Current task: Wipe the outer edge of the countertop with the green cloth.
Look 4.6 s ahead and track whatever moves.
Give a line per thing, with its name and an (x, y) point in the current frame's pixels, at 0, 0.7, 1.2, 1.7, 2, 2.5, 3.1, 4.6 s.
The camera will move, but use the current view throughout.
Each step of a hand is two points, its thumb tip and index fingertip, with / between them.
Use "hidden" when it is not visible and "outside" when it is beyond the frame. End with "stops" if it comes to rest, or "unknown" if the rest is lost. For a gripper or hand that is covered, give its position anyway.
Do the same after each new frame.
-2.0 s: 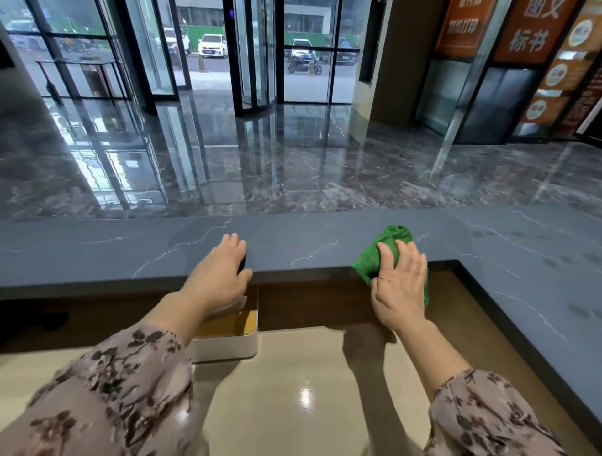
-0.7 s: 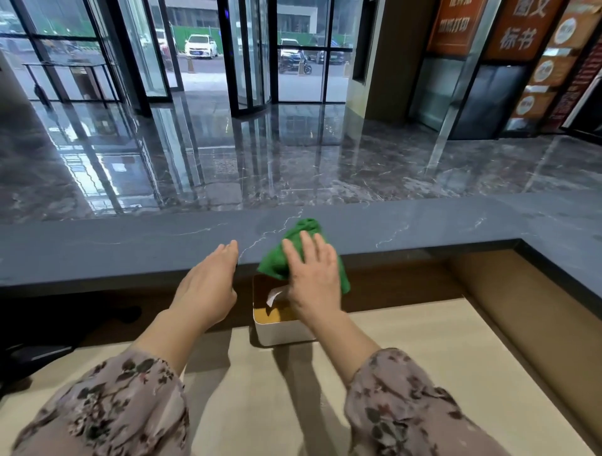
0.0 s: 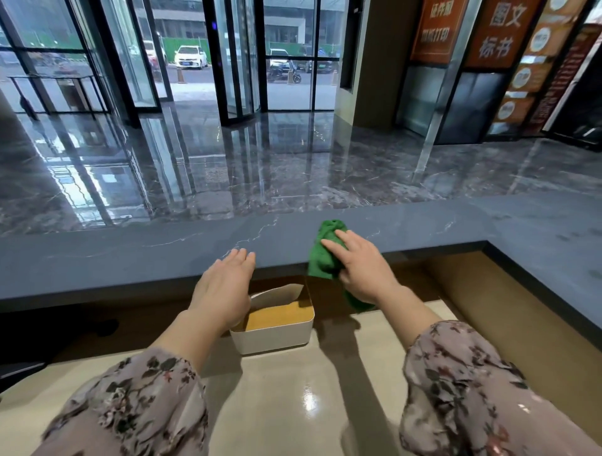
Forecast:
green cleaning cloth: (333, 256) (340, 250) (425, 242) (452, 233) (449, 231) (461, 215) (465, 227) (537, 208)
left hand: (244, 284)/(255, 239) (327, 246)/(317, 227) (395, 245)/(379, 230) (451, 224)/(421, 211) (449, 221)/(415, 213) (448, 227)/(421, 214) (452, 232)/(429, 218) (528, 233)/(500, 228)
right hand: (339, 267)/(323, 233) (321, 254)/(313, 232) (418, 236)/(408, 222) (445, 232)/(432, 219) (445, 225)/(429, 213) (457, 209)/(450, 198) (458, 227)/(447, 214) (537, 207)/(526, 195)

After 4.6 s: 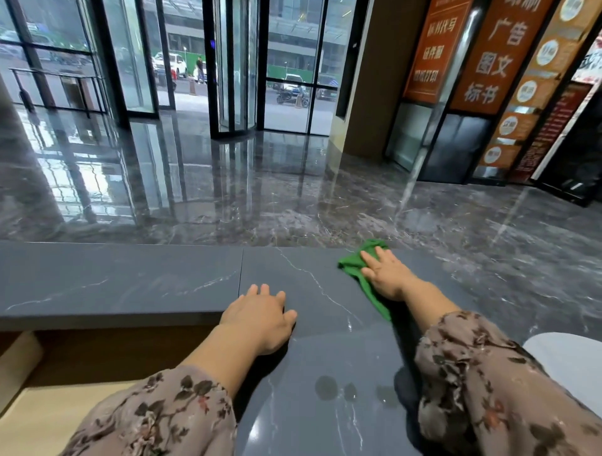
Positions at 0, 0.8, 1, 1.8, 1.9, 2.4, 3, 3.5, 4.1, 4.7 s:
green cleaning cloth: (368, 269) (343, 264) (408, 265) (337, 269) (369, 265) (418, 298) (414, 317) (458, 352) (428, 361) (498, 416)
left hand: (292, 306)/(281, 293) (310, 321)/(280, 297) (308, 321)/(280, 297) (305, 321)/(279, 297) (306, 321)/(280, 296) (308, 321)/(279, 294) (305, 321)/(274, 296) (305, 319)/(276, 298) outside/(355, 376) outside/(337, 430)
right hand: (363, 268)/(364, 251) (340, 266)/(339, 248) (403, 264)/(408, 249) (332, 270)/(331, 250) (363, 263)/(365, 246) (407, 292)/(415, 274) (406, 317)/(410, 292) (438, 344)/(450, 319) (423, 371)/(423, 334) (470, 407)/(492, 375)

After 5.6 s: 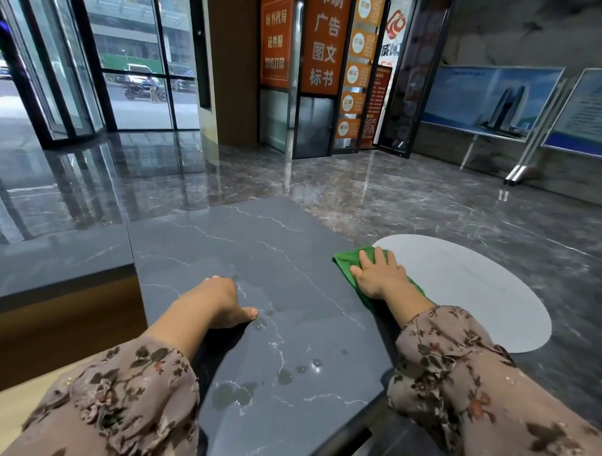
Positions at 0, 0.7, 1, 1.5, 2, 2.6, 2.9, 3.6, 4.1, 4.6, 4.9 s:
green cleaning cloth: (371, 273) (343, 270) (368, 279) (320, 314) (394, 304) (373, 318) (408, 302) (374, 318) (401, 315) (355, 311) (383, 289)
left hand: (258, 307)/(229, 295) (258, 308)/(229, 289) (257, 309)/(226, 292) (276, 317)/(255, 281) (332, 414)/(316, 340) (329, 412)/(314, 339) (328, 411)/(312, 339) (327, 411)/(311, 338) (327, 411)/(311, 338) (324, 411)/(309, 337) (326, 412)/(313, 340)
right hand: (354, 264)/(362, 248) (335, 274)/(338, 253) (350, 277)/(358, 258) (313, 323)/(310, 291) (375, 299)/(378, 276) (368, 322)/(364, 294) (405, 300)/(405, 279) (373, 325)/(364, 296) (390, 316)/(386, 290) (341, 317)/(334, 289) (371, 285)/(373, 266)

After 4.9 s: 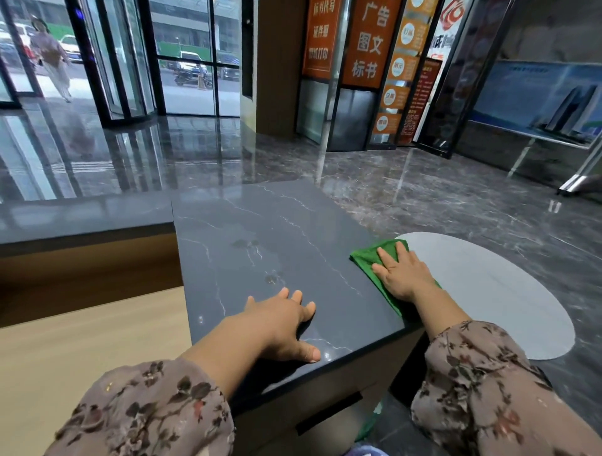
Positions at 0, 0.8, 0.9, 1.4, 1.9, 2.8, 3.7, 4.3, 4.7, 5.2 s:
green cleaning cloth: (387, 269) (330, 252) (298, 247) (200, 239) (220, 235) (194, 241) (272, 247) (236, 248) (311, 247) (205, 274)
left hand: (317, 353)/(315, 299) (214, 288)/(213, 251) (214, 290)/(212, 255) (207, 290)/(206, 281) (222, 250)/(215, 217) (180, 276)/(170, 274) (173, 301)/(194, 264) (172, 262)/(191, 263) (170, 259)/(197, 264) (147, 271)/(185, 273)
right hand: (375, 263)/(381, 247) (307, 248)/(325, 238) (276, 241)/(294, 229) (195, 252)/(186, 236) (217, 243)/(214, 219) (190, 259)/(178, 235) (270, 253)/(275, 231) (227, 249)/(229, 231) (301, 248)/(310, 233) (178, 280)/(183, 252)

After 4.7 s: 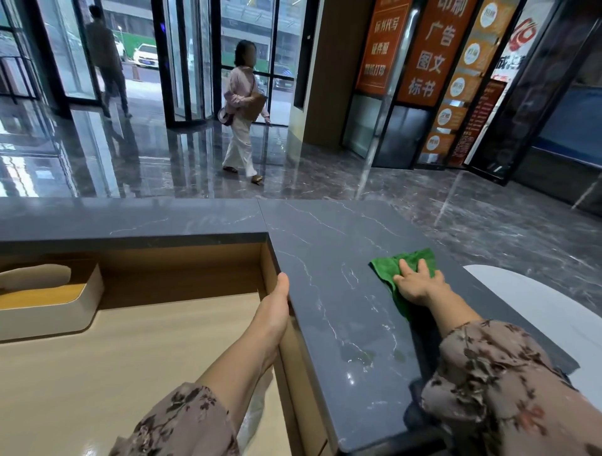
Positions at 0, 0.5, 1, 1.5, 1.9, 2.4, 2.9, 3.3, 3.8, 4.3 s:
green cleaning cloth: (404, 275) (307, 290) (414, 296) (316, 301) (353, 297) (401, 302) (318, 310) (432, 319) (359, 358) (415, 370)
left hand: (285, 272)/(302, 279) (266, 282)/(289, 287) (285, 278)/(313, 288) (274, 275)/(293, 287) (286, 273)/(314, 285) (294, 270)/(323, 289) (274, 282)/(303, 297) (306, 301)/(331, 311) (309, 336)/(325, 345) (325, 370)/(346, 372)
right hand: (397, 275)/(402, 259) (284, 292)/(286, 265) (410, 297)/(412, 277) (291, 299)/(299, 274) (344, 300)/(342, 276) (385, 296)/(392, 277) (301, 317)/(298, 287) (425, 320)/(419, 295) (333, 360)/(341, 320) (415, 379)/(401, 342)

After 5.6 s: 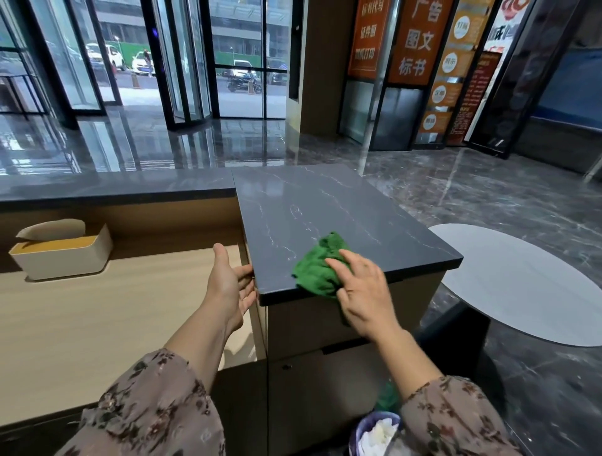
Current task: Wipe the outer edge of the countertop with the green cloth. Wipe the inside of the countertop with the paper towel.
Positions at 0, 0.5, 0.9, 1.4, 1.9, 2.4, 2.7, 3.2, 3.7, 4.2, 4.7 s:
green cleaning cloth: (324, 269) (272, 268) (261, 231) (250, 204) (245, 196) (176, 226) (158, 245) (158, 241) (158, 234) stops
left hand: (220, 243)/(257, 268) (209, 233)/(251, 260) (213, 202)/(244, 231) (213, 177)/(236, 198) (186, 206)/(202, 223) (173, 232)/(167, 206) (156, 252)/(160, 247) (145, 240)/(145, 234) (147, 250)/(148, 246) (144, 251)/(145, 233) (134, 241)/(136, 222)
right hand: (341, 292)/(330, 265) (252, 272)/(254, 261) (245, 249)/(240, 235) (238, 214)/(235, 204) (242, 204)/(231, 193) (185, 234)/(175, 207) (168, 249)/(162, 231) (171, 241)/(177, 235) (179, 248)/(171, 232) (184, 258)/(183, 253) (176, 248)/(177, 248)

